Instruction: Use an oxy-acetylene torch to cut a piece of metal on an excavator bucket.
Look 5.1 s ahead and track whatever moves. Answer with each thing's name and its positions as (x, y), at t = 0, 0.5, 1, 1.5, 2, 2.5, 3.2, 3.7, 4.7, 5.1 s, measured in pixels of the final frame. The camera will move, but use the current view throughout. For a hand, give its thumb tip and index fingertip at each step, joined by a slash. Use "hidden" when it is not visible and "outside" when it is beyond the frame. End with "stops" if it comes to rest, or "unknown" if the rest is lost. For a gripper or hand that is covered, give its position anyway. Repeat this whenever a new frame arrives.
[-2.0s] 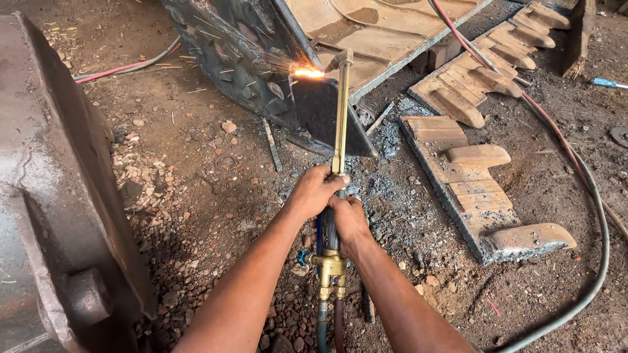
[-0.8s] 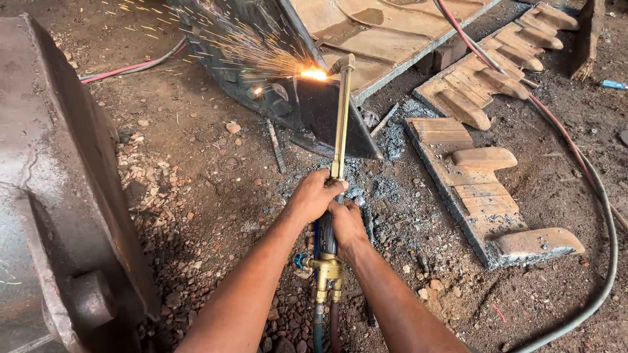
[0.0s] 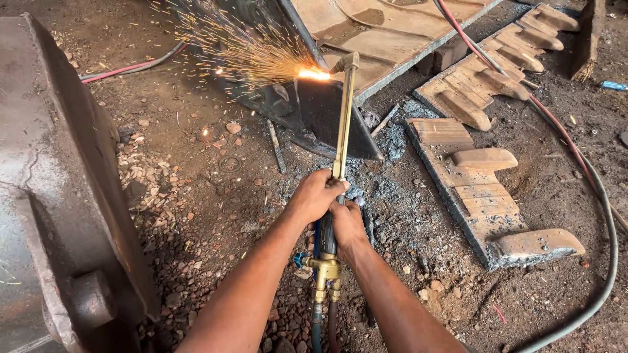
left hand: (347, 185)/(338, 185) (345, 185)/(337, 186) (343, 185)/(335, 186) (343, 185)/(336, 186) (345, 188)/(334, 189) (342, 187)/(333, 186) (340, 188)/(330, 186) (338, 190)/(329, 190) stops

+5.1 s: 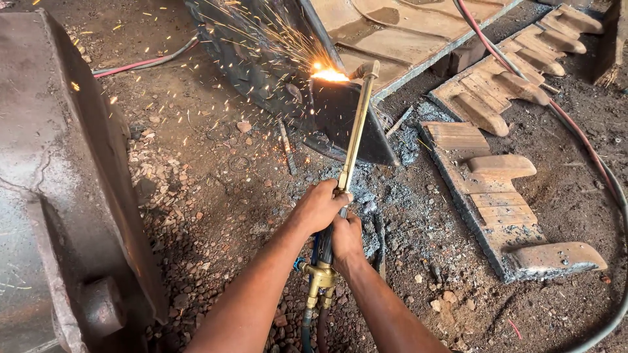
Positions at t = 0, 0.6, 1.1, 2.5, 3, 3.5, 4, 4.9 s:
left hand: (350, 196)/(342, 195) (346, 196)/(338, 195) (345, 195)/(336, 192) (343, 197)/(333, 196) (342, 194)/(330, 193) stops

